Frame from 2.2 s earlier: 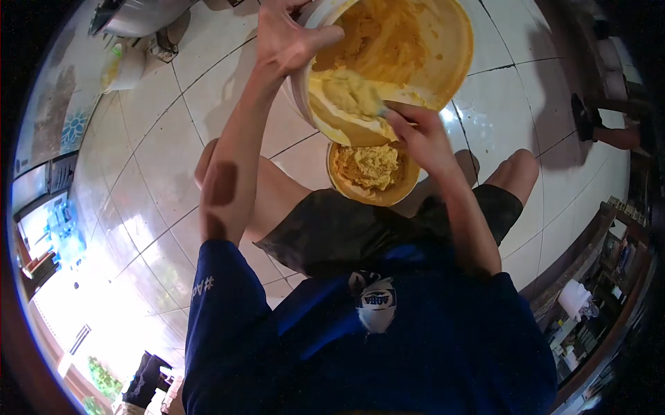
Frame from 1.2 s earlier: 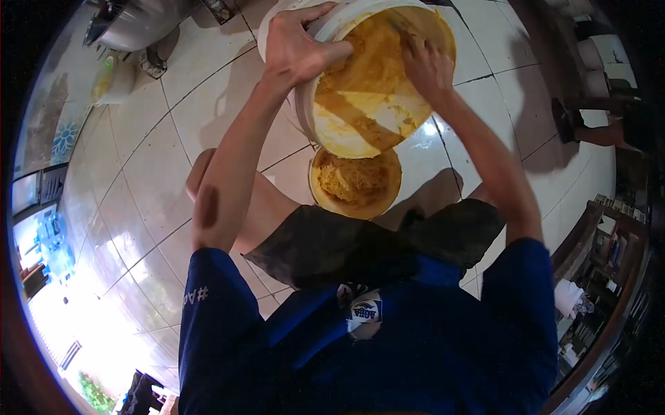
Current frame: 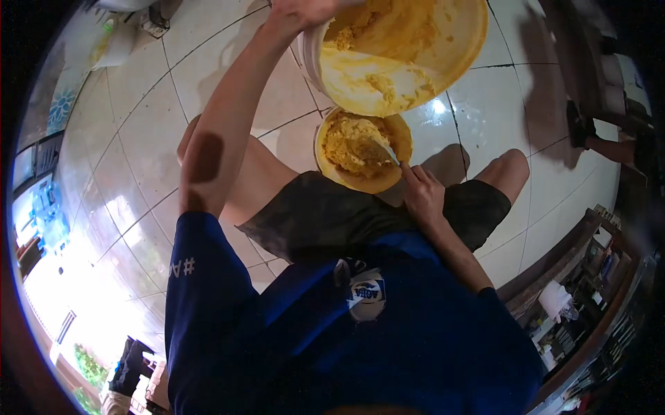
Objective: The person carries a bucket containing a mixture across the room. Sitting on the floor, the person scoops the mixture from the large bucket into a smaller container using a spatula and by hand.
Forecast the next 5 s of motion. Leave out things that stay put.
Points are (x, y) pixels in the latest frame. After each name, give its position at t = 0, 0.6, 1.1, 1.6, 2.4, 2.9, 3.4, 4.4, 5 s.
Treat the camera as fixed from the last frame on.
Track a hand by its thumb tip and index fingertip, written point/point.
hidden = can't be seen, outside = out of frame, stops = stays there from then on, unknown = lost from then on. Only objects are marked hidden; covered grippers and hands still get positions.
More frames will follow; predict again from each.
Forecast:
large white bucket: (393, 37) (400, 32) (410, 38) (417, 38) (409, 33) (395, 32) (393, 44) (395, 29) (396, 20)
blue spatula: (387, 151) (426, 74) (448, 66) (379, 102) (343, 39) (386, 47) (386, 150) (423, 65) (352, 8)
left hand: outside (388, 4)/outside (400, 6)/outside (409, 6)/outside (366, 8)/outside outside outside outside outside
right hand: (409, 175)/(405, 161) (435, 89)/(435, 79) (457, 83)/(456, 78) (392, 111)/(392, 108) (347, 38)/(345, 37) (402, 57)/(391, 56) (407, 173)/(397, 151) (432, 89)/(433, 87) (357, 9)/(353, 6)

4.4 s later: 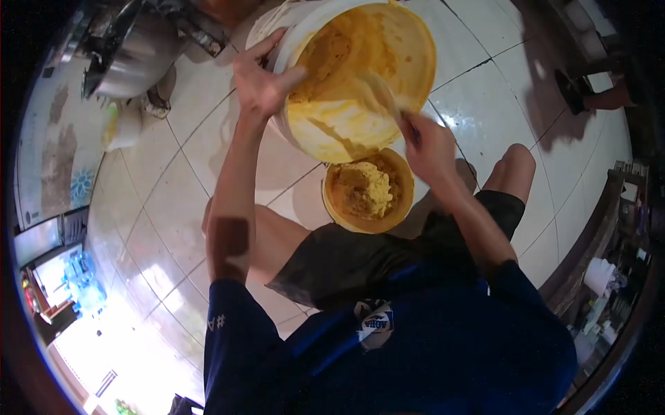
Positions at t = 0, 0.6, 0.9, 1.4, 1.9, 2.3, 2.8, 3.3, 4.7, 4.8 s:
large white bucket: (351, 79) (348, 71) (345, 72) (342, 76) (342, 75) (333, 86) (337, 84) (340, 76) (337, 89) (338, 87)
blue spatula: (389, 102) (324, 59) (335, 82) (325, 81) (303, 88) (410, 140) (396, 178) (321, 42) (381, 186) (387, 179)
left hand: (299, 66)/(283, 31) (297, 67)/(283, 30) (292, 68)/(278, 32) (292, 67)/(279, 33) (290, 67)/(276, 32) (274, 73)/(265, 33) (286, 78)/(266, 39) (273, 81)/(264, 44) (280, 81)/(268, 39) (277, 76)/(265, 36)
right hand: (403, 122)/(405, 119) (329, 59)/(325, 57) (358, 83)/(357, 80) (329, 79)/(328, 76) (310, 83)/(308, 84) (428, 158)/(420, 139) (414, 201)/(411, 186) (333, 49)/(329, 46) (407, 198)/(392, 184) (417, 199)/(401, 181)

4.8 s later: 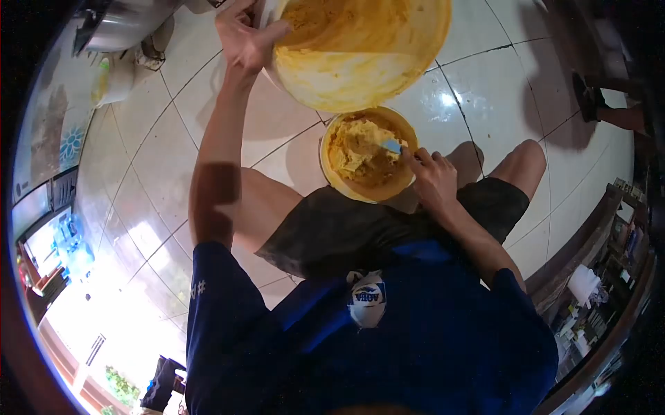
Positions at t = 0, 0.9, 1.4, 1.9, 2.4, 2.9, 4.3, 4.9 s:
large white bucket: (355, 35) (328, 24) (342, 36) (345, 35) (354, 16) (344, 16) (327, 32) outside
blue spatula: (393, 146) (455, 119) (402, 160) (432, 170) (373, 8) outside (392, 135) (319, 2)
left hand: (285, 14)/outside (241, 6)/outside outside outside (280, 17)/outside (265, 39)/outside (237, 19)/outside (210, 17)/outside
right hand: (423, 172)/(408, 150) (457, 157)/(460, 134) (426, 179)/(417, 156) (463, 193)/(449, 170) (403, 34)/(391, 19) (321, 6)/outside (418, 164)/(409, 142) outside

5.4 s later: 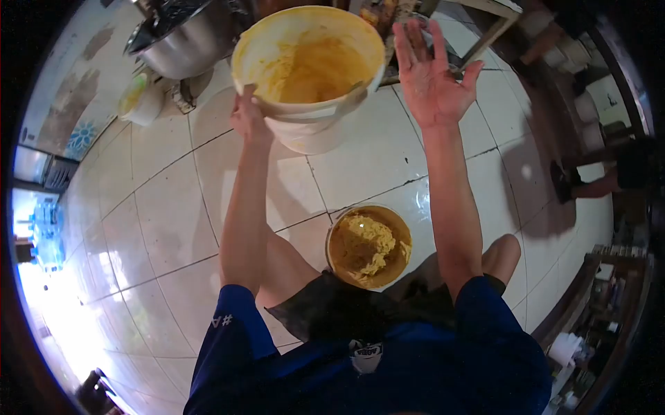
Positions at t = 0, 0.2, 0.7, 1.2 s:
large white bucket: (309, 75) (310, 72) (317, 80) (316, 93)
left hand: (252, 87)/(252, 85) (259, 75)/(259, 74) stops
right hand: (487, 61)/(433, 21) (413, 47)/outside (500, 130)/(469, 92) (495, 127)/(472, 78)

